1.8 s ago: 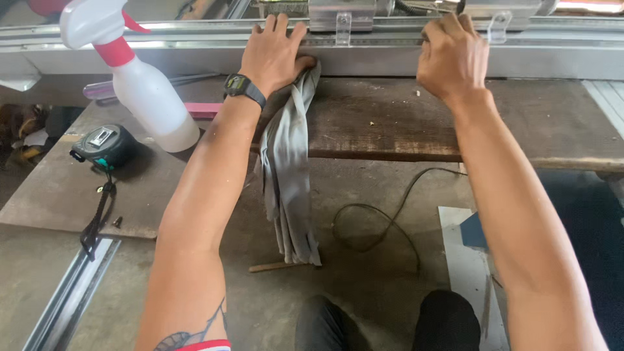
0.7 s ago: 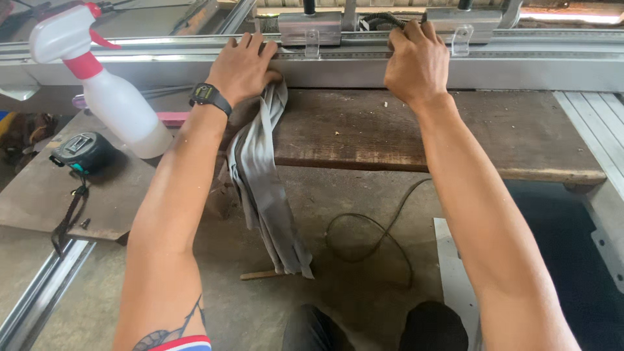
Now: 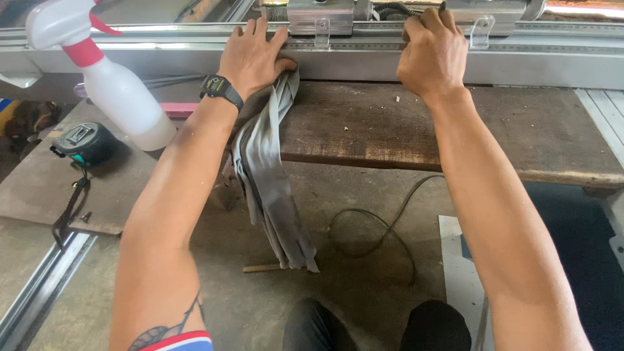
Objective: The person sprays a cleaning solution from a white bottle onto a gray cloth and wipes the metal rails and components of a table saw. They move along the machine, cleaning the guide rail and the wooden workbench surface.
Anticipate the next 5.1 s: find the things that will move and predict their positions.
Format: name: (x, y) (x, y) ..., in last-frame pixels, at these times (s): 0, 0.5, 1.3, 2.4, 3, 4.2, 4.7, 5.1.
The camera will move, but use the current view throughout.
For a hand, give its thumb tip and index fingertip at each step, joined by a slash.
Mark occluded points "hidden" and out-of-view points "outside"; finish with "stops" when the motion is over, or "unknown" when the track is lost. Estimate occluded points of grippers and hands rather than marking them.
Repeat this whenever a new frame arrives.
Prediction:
gray cloth: (267, 171) (268, 171) (267, 169) (265, 171) (266, 164) (502, 176) (484, 187) (538, 192)
left hand: (296, 61)/(281, 33) (298, 66)/(284, 33) (232, 60)/(229, 28) (224, 57)/(229, 32) (249, 44)/(231, 38) unknown
right hand: (416, 43)/(413, 38) (417, 44)/(413, 38) (415, 45)/(414, 38) (247, 71)/(251, 71) (318, 52)/(306, 56) (547, 68)/(574, 81) (539, 66)/(560, 81) (617, 68)/outside

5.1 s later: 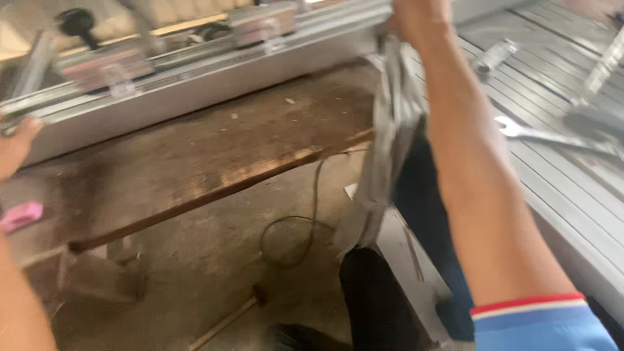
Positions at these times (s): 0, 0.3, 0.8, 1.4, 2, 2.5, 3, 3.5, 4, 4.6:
gray cloth: (387, 141) (392, 146) (372, 177) (297, 171) (177, 206) (172, 215) (171, 217) (162, 218) (141, 232) (139, 237)
right hand: (384, 31)/(404, 27) (356, 47)/(357, 46) (276, 70)/(279, 78) (170, 80)/(181, 92) (53, 120)/(44, 106) (47, 129)/(43, 109) (70, 120)/(51, 112) (75, 117)/(44, 106) (42, 117)/(35, 110) (35, 116)/(27, 112)

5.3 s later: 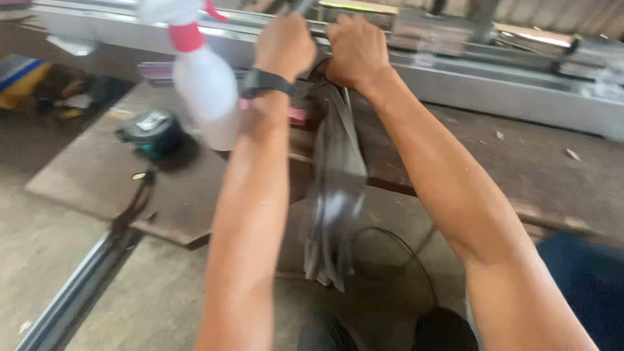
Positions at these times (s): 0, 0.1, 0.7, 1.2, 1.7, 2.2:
gray cloth: (336, 183) (345, 188) (335, 182) (363, 126) (547, 195) outside
left hand: (301, 38)/(302, 40) (309, 36)/(311, 42) (312, 40)/(318, 43) (327, 72)/(322, 46) (400, 158)/(413, 160) outside
right hand: (333, 60)/(336, 45) (337, 56)/(345, 57) (345, 66)/(338, 41) (399, 28)/(390, 35) unknown

